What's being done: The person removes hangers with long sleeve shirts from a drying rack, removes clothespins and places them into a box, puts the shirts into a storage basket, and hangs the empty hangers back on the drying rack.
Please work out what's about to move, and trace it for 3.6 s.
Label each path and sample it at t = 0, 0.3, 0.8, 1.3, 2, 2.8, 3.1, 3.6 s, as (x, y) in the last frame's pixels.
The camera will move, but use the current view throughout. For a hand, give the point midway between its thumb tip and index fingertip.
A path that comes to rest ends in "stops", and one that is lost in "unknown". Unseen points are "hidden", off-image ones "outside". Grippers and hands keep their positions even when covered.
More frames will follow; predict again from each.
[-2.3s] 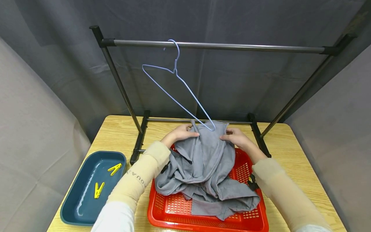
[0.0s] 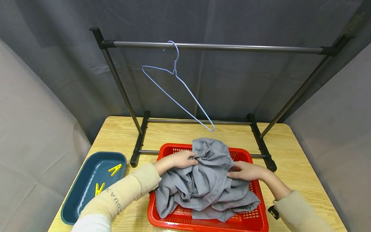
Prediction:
left hand: (201, 160) (199, 150) (201, 148) (201, 147) (197, 157) (194, 154) (202, 152) unknown
right hand: (230, 169) (237, 152) (224, 140) (227, 143) (225, 164) (227, 159) (226, 159) unknown

